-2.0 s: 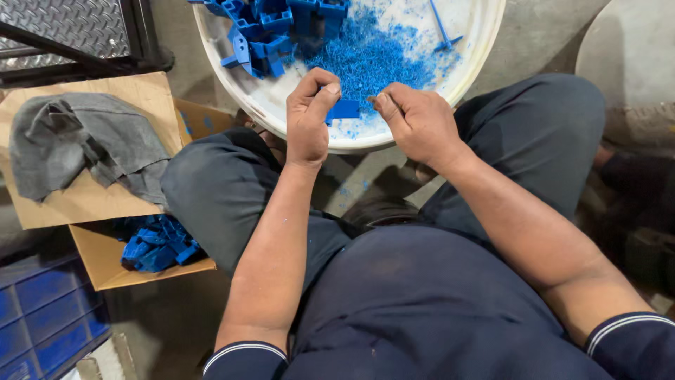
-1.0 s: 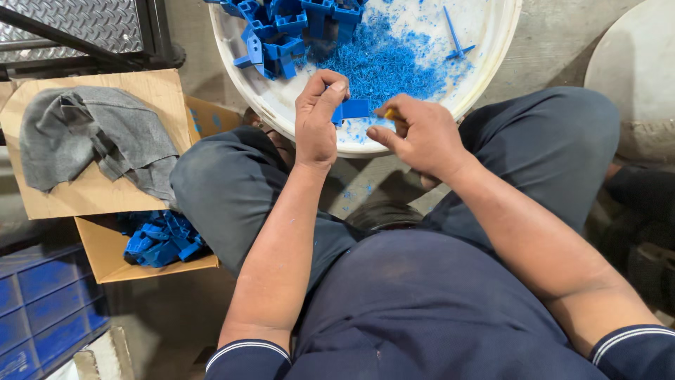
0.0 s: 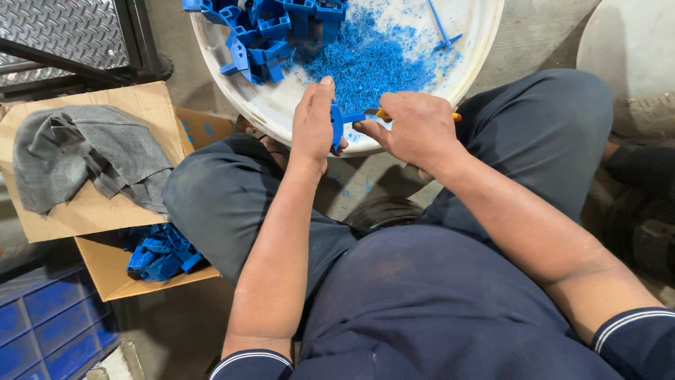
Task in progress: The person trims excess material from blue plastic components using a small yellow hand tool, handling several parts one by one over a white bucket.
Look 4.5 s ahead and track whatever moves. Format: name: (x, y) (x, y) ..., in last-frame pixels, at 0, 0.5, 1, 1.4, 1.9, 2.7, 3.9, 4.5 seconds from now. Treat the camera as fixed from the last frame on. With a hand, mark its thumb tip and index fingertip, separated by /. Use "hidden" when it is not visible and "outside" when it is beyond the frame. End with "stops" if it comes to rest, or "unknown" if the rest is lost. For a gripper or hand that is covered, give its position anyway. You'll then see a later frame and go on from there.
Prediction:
yellow utility knife: (384, 113) (384, 115) (394, 99) (401, 99) (401, 58) (385, 64) (399, 38) (392, 24)
blue plastic component: (340, 122) (340, 122) (337, 117) (347, 106) (274, 111) hidden hidden hidden
left hand: (324, 79)/(337, 99) (327, 78)/(335, 103) (318, 74)/(337, 97) (331, 62)/(360, 84) (239, 86)/(265, 86) (142, 109)/(130, 100) outside (365, 76)/(375, 15)
right hand: (356, 128)/(387, 120) (356, 129)/(390, 124) (372, 116)/(395, 108) (379, 101)/(370, 97) (381, 79)/(378, 63) (390, 79)/(375, 59) (399, 47)/(395, 38) (371, 43)/(387, 33)

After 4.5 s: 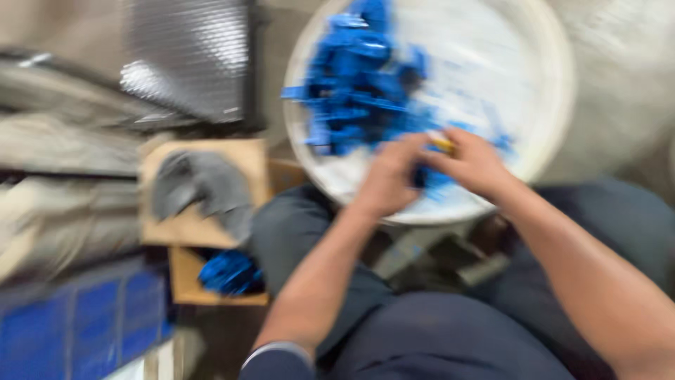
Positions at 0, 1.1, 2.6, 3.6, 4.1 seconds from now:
yellow utility knife: (443, 144) (464, 138) (466, 117) (443, 149) (425, 159)
blue plastic component: (420, 172) (436, 153) (438, 132) hidden hidden
left hand: (414, 181)/(427, 140) (273, 146)/(224, 119) (171, 278)/(138, 274) (528, 128)/(529, 93) (534, 61)/(522, 20)
right hand: (422, 156)/(439, 149) (451, 146)/(456, 148) (451, 125)/(458, 123) (447, 157)/(449, 150) (429, 168)/(431, 164)

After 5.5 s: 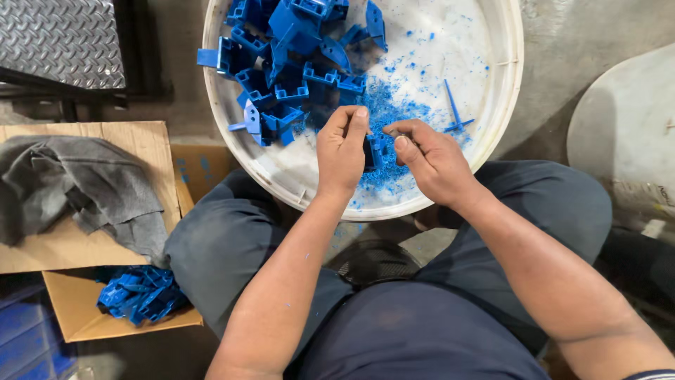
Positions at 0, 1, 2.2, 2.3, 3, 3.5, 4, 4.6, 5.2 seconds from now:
yellow utility knife: (397, 135) (409, 137) (384, 154) (384, 154) (386, 152) (387, 155) (385, 160) (387, 156) (385, 161)
blue plastic component: (372, 151) (347, 138) (361, 162) (362, 162) (364, 161) stops
left hand: (362, 109)/(370, 118) (334, 100)/(332, 104) (362, 117)/(362, 116) (363, 118)/(363, 116) (364, 116)/(364, 117) (365, 117)/(365, 116) stops
right hand: (397, 141)/(389, 131) (392, 145)/(400, 142) (358, 196)/(378, 153) (357, 195)/(379, 154) (358, 192)/(386, 154) (358, 194)/(388, 156) (356, 190)/(389, 164) (357, 188)/(392, 162) (355, 187)/(389, 167)

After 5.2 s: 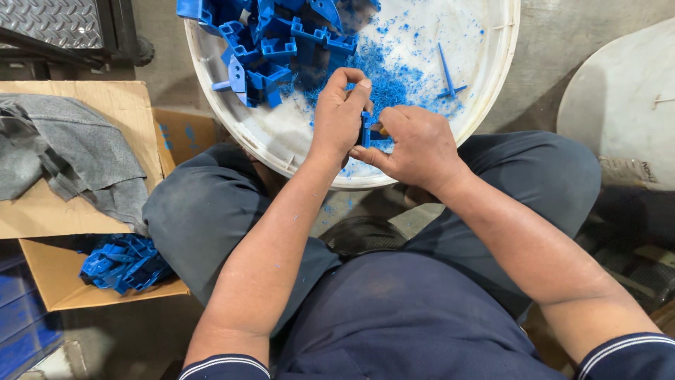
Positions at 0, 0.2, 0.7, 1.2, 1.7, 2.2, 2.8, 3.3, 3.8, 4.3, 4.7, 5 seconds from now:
yellow utility knife: (383, 130) (383, 130) (381, 137) (382, 138) (380, 136) (402, 109) (391, 108) (387, 114) (386, 127) (394, 117) stops
blue plastic component: (366, 130) (367, 130) (364, 127) (365, 128) (364, 125) (367, 121) (366, 124) (366, 126) (368, 125) (363, 106) (373, 107) (371, 105)
left hand: (368, 82)/(368, 82) (370, 84)/(369, 83) (365, 82)/(365, 83) (366, 82)/(365, 81) (359, 79)/(355, 79) (360, 85)/(367, 101) (358, 86)/(365, 104) (363, 86)/(366, 109) (364, 85)/(366, 114) (360, 92)/(359, 100) (366, 109)/(361, 106) (365, 110)/(361, 107)
right hand: (351, 157)/(387, 137) (352, 155)/(388, 136) (350, 156)/(385, 144) (351, 154)/(387, 144) (355, 150)/(384, 142) (368, 142)/(395, 112) (359, 156)/(392, 114) (355, 158)/(392, 123) (361, 139)/(394, 137) (363, 134)/(394, 131) (362, 132)/(395, 130) (363, 129)/(393, 127)

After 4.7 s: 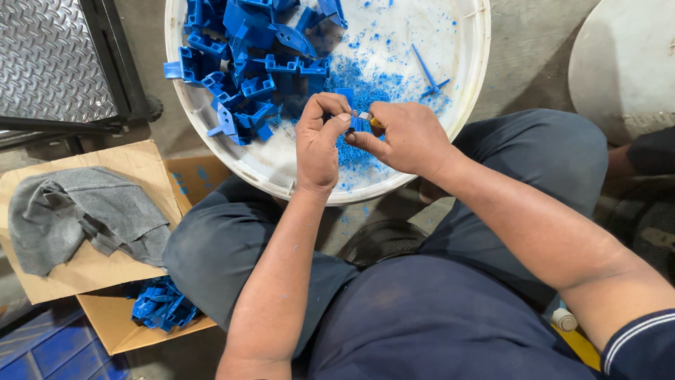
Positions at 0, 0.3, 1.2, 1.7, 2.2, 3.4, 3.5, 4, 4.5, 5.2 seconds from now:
yellow utility knife: (374, 121) (374, 122) (369, 119) (356, 134) (354, 135) (373, 116) (372, 117) (369, 123) (368, 130) (369, 133)
blue plastic component: (351, 116) (349, 115) (344, 124) (344, 129) (344, 131) (346, 126) (348, 125) (351, 134) (349, 133) (348, 129)
left hand: (345, 120)/(340, 118) (345, 120)/(340, 119) (330, 94)/(337, 110) (322, 88)/(331, 113) (324, 88)/(332, 116) (338, 91)/(342, 108) (341, 91)/(343, 109) (345, 94)/(347, 113) (343, 94)/(345, 113) (341, 89)/(342, 115)
right hand: (346, 142)/(382, 132) (347, 139)/(379, 129) (364, 124)/(373, 129) (354, 138)/(358, 132) (352, 140)/(358, 133) (348, 155)/(365, 114) (347, 162)/(369, 117) (347, 175)/(371, 123) (346, 166)/(373, 133) (345, 164)/(375, 135)

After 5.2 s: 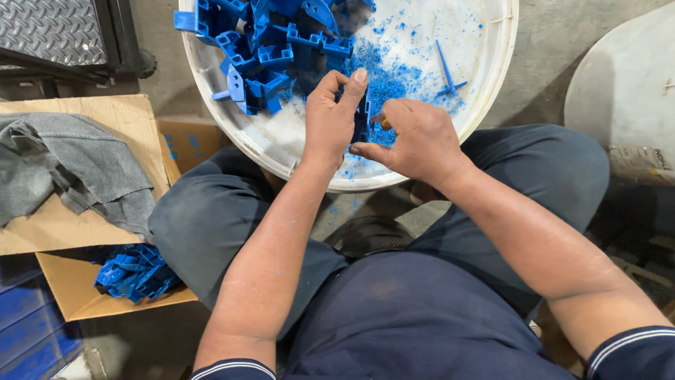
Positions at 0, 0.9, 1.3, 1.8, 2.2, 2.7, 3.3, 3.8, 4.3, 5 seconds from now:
yellow utility knife: (384, 122) (384, 129) (388, 122) (387, 114) (390, 122) (425, 98) (390, 101) (380, 105) (378, 135) (382, 126)
blue plastic component: (362, 116) (363, 114) (357, 107) (362, 102) (366, 101) (394, 107) (371, 121) (368, 122) (364, 112) (362, 126)
left hand: (362, 73)/(357, 100) (360, 74)/(356, 101) (337, 68)/(346, 87) (344, 75)/(345, 88) (347, 75)/(348, 90) (394, 74)/(390, 87) (365, 85)/(367, 92) (365, 82)/(364, 95) (357, 74)/(357, 87) (377, 89)/(369, 106)
right hand: (354, 151)/(388, 126) (352, 150)/(391, 135) (356, 140)/(386, 126) (362, 126)/(385, 128) (364, 124)/(396, 135) (426, 89)/(427, 88) (395, 100)/(400, 103) (383, 103)/(393, 103) (380, 134)/(390, 131) (378, 126)/(400, 114)

